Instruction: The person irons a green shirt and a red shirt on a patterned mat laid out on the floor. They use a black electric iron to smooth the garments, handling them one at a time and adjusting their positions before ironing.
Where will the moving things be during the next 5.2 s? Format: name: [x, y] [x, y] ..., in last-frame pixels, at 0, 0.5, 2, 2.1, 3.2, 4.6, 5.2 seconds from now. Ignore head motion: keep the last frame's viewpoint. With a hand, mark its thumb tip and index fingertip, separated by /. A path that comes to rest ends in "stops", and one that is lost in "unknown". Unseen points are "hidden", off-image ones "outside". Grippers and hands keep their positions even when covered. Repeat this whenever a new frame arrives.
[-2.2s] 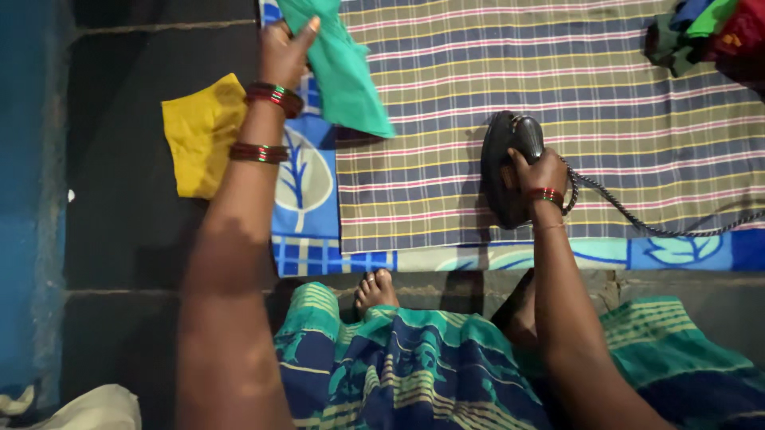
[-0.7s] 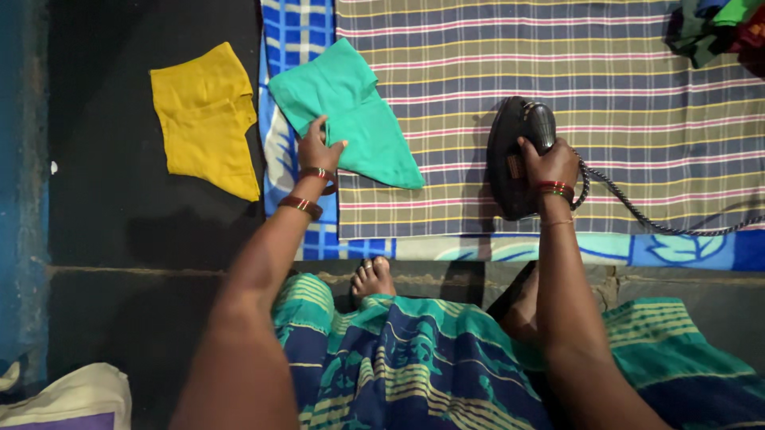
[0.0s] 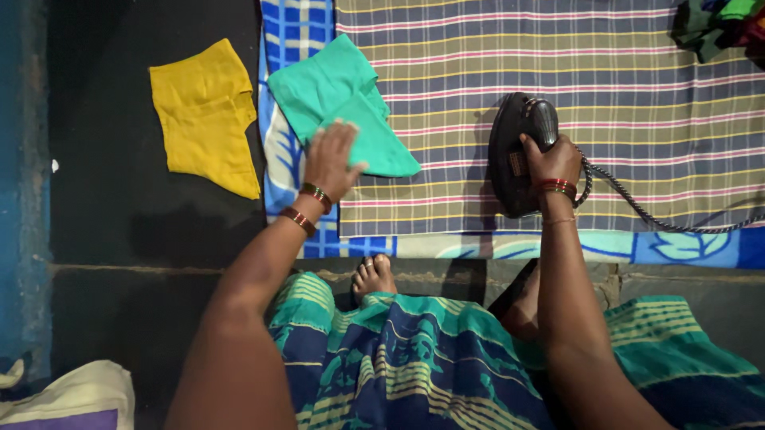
green blouse: [341, 105] [337, 102] [209, 114] [208, 114] [195, 83] [142, 47] [195, 108]
left hand: [363, 166]/[351, 128] [349, 141]/[364, 126] [184, 150]/[182, 137] [167, 146]/[167, 150] [147, 82]/[160, 81] [136, 62]/[89, 47] [213, 159]/[184, 142]

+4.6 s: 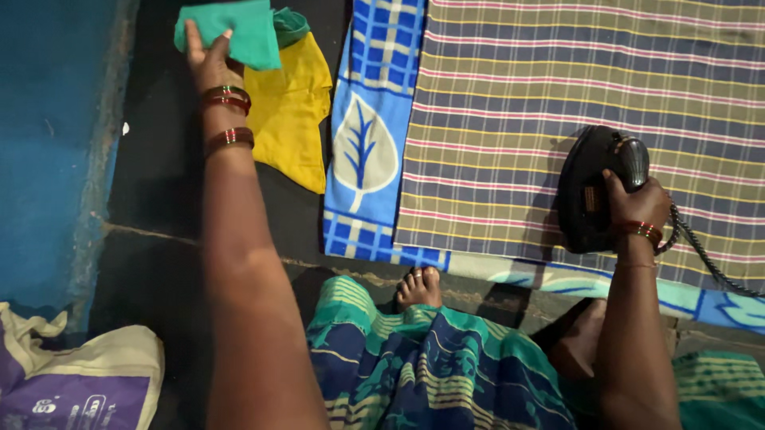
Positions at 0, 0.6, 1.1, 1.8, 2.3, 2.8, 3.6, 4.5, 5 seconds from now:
green blouse: [239, 32] [273, 95] [272, 93] [305, 103] stops
black electric iron: [602, 189] [598, 186] [596, 184] [559, 178] [575, 189] [575, 189] [575, 189] [575, 189] [567, 186]
left hand: [232, 46]/[193, 27] [280, 146]/[254, 126] [296, 147]/[257, 127] [427, 163]/[425, 135] [480, 198]/[481, 171] stops
right hand: [606, 173]/[632, 187] [601, 170]/[629, 185] [600, 169]/[626, 182] [556, 164]/[582, 171] [652, 214]/[669, 206] [721, 260]/[734, 262] [638, 252]/[636, 223] [611, 225]/[616, 208] [570, 193]/[588, 194]

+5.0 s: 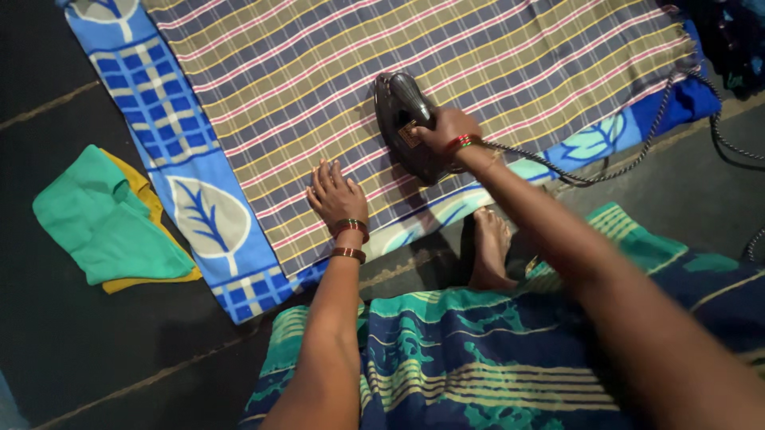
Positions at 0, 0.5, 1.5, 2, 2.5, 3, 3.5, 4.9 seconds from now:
black electric iron: [411, 127] [414, 128] outside [538, 44] [533, 39] [549, 34] [546, 41] [546, 41]
right hand: [414, 133]/[431, 123] [410, 126]/[418, 120] outside [515, 93]/[543, 80] [521, 91]/[543, 80] [538, 85]/[556, 74] [551, 125]/[566, 126] [568, 115]/[571, 111]

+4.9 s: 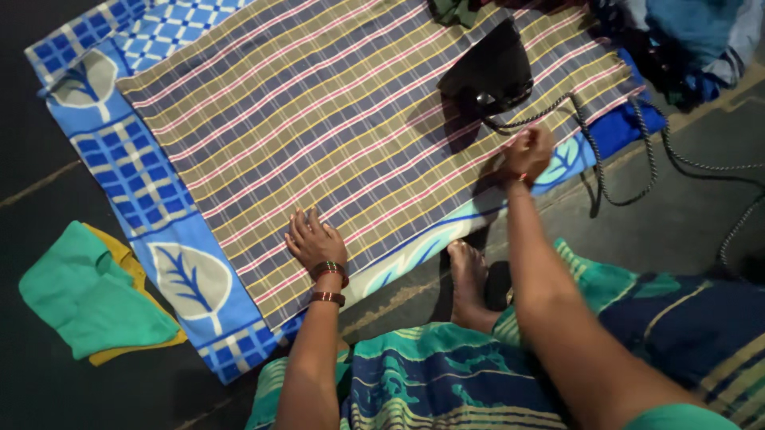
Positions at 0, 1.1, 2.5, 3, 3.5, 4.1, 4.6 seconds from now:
red blouse: outside outside outside outside [286, 28] [313, 167] [314, 166]
left hand: [326, 226]/[312, 207] [328, 222]/[314, 203] [328, 228]/[313, 206] [324, 228]/[309, 207] [329, 233]/[314, 212] [346, 220]/[329, 209] [366, 229]/[357, 221]
right hand: [528, 132]/[530, 128] [502, 105]/[514, 101] outside unknown

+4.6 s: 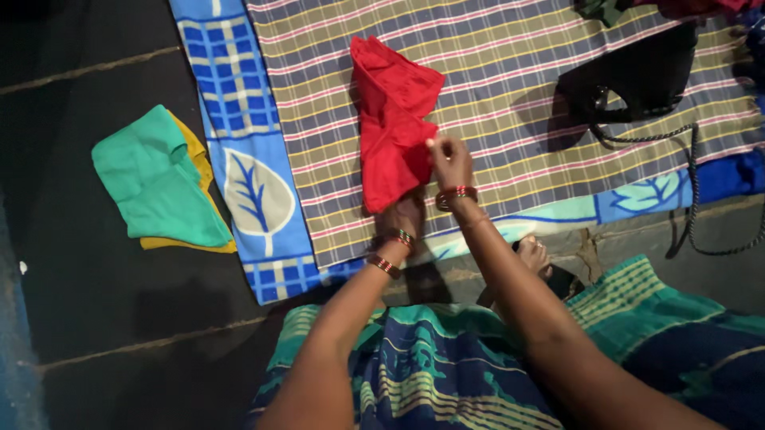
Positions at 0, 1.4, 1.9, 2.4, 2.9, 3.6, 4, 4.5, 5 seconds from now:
red blouse: [394, 122] [393, 148] [393, 150] [386, 146] [360, 96] [356, 103] [360, 103] [355, 100] [365, 71]
left hand: [416, 201]/[408, 192] [464, 216]/[465, 200] [388, 163]/[380, 145] [345, 151]/[343, 150] [302, 131]/[277, 125] [404, 158]/[397, 161] [416, 168]/[403, 172] [388, 142]/[385, 145] [381, 107]/[380, 100]
right hand: [423, 143]/[427, 145] [469, 154]/[458, 151] [506, 146]/[473, 141] [460, 137]/[457, 132] [465, 79]/[477, 61] [438, 166]/[449, 164] [478, 144]/[479, 148] [483, 110]/[481, 103] [491, 61]/[483, 51]

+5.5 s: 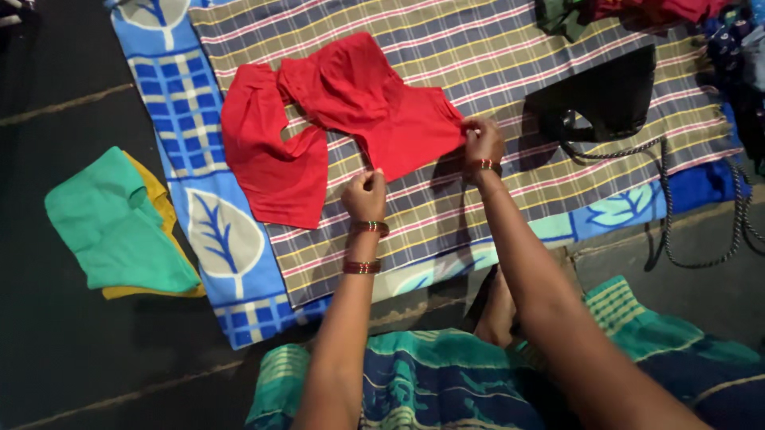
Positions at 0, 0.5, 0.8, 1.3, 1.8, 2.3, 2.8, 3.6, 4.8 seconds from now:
black electric iron: [594, 98] [594, 98] [594, 98] [594, 98] [588, 97] [552, 85] [443, 182] [420, 118] [414, 105]
left hand: [380, 172]/[379, 176] [386, 186]/[381, 180] [386, 187]/[385, 177] [385, 188]/[384, 178] [388, 189]/[387, 180] [386, 191]/[387, 180] [387, 188]/[387, 179] [388, 189]/[387, 182] [378, 184]/[380, 180]
right hand: [470, 132]/[464, 125] [390, 177]/[400, 143] [424, 140]/[442, 105] [469, 164]/[488, 144] [578, 132]/[613, 117] [556, 100]/[577, 90] [439, 176]/[463, 164] [415, 95]/[441, 89] [412, 84]/[439, 76]

